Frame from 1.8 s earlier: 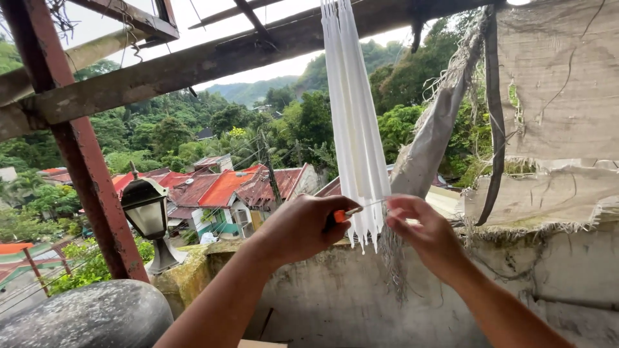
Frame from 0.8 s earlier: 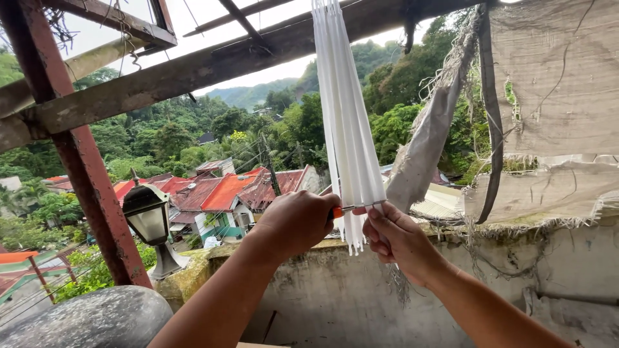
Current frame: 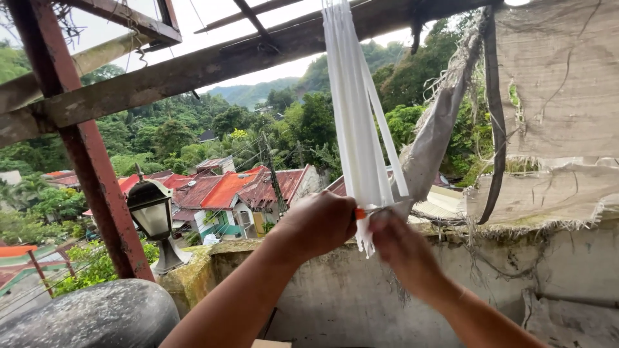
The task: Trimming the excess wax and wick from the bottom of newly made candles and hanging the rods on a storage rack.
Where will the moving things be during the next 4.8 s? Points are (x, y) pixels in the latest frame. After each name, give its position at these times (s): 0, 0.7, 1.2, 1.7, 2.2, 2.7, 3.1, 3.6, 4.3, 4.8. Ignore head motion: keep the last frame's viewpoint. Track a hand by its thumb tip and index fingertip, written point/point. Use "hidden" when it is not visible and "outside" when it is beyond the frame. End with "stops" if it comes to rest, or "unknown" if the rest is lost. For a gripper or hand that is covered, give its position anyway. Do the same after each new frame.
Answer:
small knife with orange handle: (368, 212) (352, 214) (350, 217) (348, 213) (357, 209) (358, 214) (339, 208) (340, 210) (362, 210) (351, 216)
left hand: (349, 220)/(340, 226) (338, 220)/(351, 211) (336, 227)/(350, 215) (330, 224)/(338, 213) (336, 220)/(332, 217) (343, 222)/(333, 225) (324, 216)/(327, 219) (323, 222)/(340, 209) (341, 221)/(338, 217) (339, 221)/(330, 229)
right hand: (374, 232)/(370, 246) (360, 214)/(359, 212) (374, 213)/(371, 212) (371, 209)/(361, 217) (372, 216)/(363, 228) (382, 220)/(372, 231) (379, 275)/(381, 270) (355, 214)/(361, 224) (375, 215)/(364, 230) (382, 233)/(371, 247)

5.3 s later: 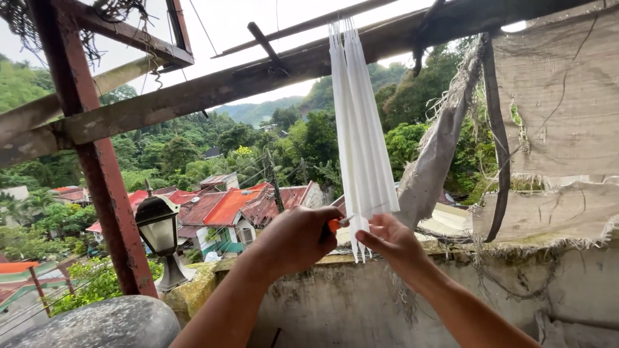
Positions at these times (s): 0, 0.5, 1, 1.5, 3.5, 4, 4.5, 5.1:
small knife with orange handle: (339, 223) (348, 231) (362, 229) (371, 227) (325, 256) hidden hidden hidden
thin pointed wooden stick: (314, 23) (314, 23) (314, 23) (314, 23) (314, 23) (314, 23) (314, 23) outside
left hand: (328, 234)/(339, 227) (329, 236)/(326, 238) (342, 237)/(337, 239) (358, 230)/(345, 240) (326, 277)/(313, 261) unknown
right hand: (359, 235)/(370, 220) (370, 227)/(360, 231) (377, 235)/(372, 247) (384, 238)/(377, 242) (335, 344)/outside (456, 305)/(444, 238) (485, 26)/outside outside

